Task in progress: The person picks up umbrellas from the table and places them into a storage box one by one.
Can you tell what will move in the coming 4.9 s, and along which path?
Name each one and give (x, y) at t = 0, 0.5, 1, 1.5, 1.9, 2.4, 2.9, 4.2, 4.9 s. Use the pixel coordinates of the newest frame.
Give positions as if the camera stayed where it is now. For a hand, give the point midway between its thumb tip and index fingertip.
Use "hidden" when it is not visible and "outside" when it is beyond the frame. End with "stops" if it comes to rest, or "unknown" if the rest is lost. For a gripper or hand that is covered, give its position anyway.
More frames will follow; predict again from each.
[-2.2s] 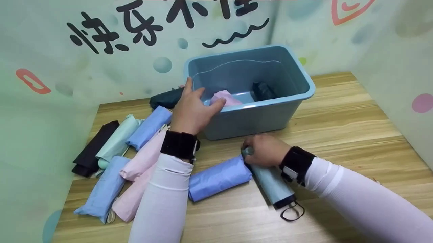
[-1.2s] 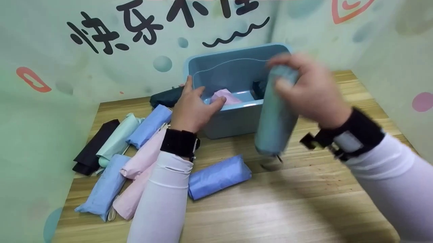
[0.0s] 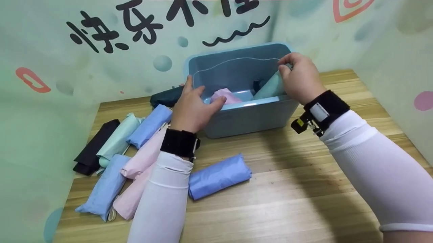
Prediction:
gray-green folded umbrella: (272, 87) (268, 89) (266, 91) (264, 94) (267, 95) (271, 95) (276, 95) stops
right hand: (278, 60) (278, 61) (275, 64) (273, 68) (269, 71) (243, 97) (220, 152) (223, 170) (225, 170)

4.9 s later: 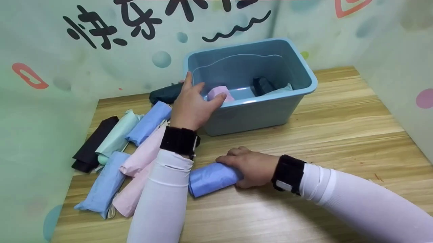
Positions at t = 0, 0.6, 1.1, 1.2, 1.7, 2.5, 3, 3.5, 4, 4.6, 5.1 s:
blue folded umbrella: (219, 175) (220, 175) (222, 162) (225, 156) (236, 138) (259, 112) (261, 72) (257, 69) (251, 77) (250, 83) (249, 87)
right hand: (225, 168) (227, 166) (230, 155) (231, 151) (244, 134) (267, 107) (270, 73) (265, 68) (259, 71) (257, 77) (256, 79)

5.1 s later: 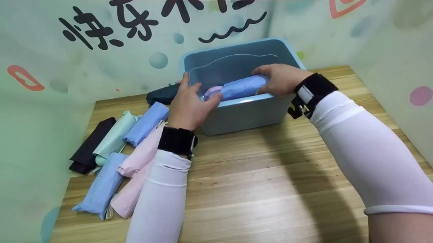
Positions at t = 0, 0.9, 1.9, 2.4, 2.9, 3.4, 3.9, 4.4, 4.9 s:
blue folded umbrella: (246, 87) (245, 89) (245, 89) (255, 90) stops
white folded umbrella: hidden hidden hidden hidden hidden hidden hidden (182, 142) (182, 133)
left hand: (209, 84) (209, 84) (209, 84) (209, 84) (209, 84) (209, 84) (208, 83) (181, 100) (186, 132)
right hand: (253, 79) (252, 80) (255, 78) (261, 64) (271, 57) (295, 57) (296, 60) (299, 63) (306, 65)

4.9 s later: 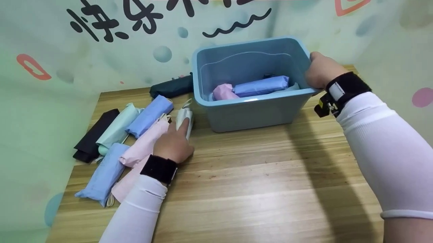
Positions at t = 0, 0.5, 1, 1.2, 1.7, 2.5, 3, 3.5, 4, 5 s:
white folded umbrella: (183, 126) (180, 119) (169, 79) (183, 60) (217, 61) (227, 74) (228, 83) (226, 84) (221, 91) (223, 93)
pink folded umbrella: (130, 182) (130, 182) (130, 182) (130, 182) (130, 182) (130, 182) (130, 182) (130, 182) (130, 182) (153, 170)
left hand: (187, 126) (183, 117) (169, 77) (183, 59) (218, 58) (226, 72) (225, 75) (226, 75) (221, 81) (163, 148)

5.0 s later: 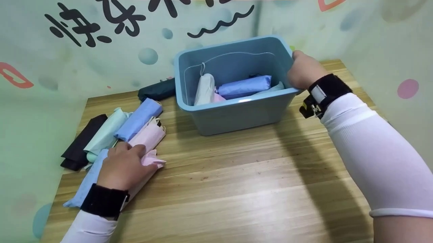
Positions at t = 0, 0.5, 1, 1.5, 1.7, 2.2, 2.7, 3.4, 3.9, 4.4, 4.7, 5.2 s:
pink folded umbrella: (141, 175) (146, 172) (142, 171) (147, 152) (151, 139) (176, 95) (186, 63) (232, 79) (233, 83) (230, 91) stops
left hand: (153, 152) (157, 157) (147, 143) (144, 123) (145, 111) (163, 67) (168, 34) (227, 72) (232, 77) (229, 82) (229, 81) (226, 79)

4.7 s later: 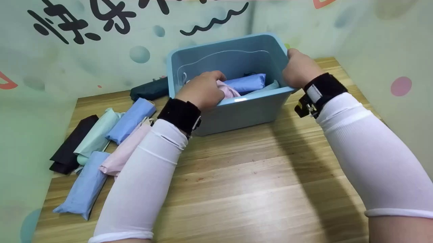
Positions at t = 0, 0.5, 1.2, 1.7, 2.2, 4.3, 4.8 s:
black folded umbrella: (72, 144) (72, 144) (72, 144) (76, 139) (78, 134) (76, 138) (61, 120)
left hand: (223, 81) (220, 78) (146, 66) (90, 101) (79, 127) (69, 144) (54, 118)

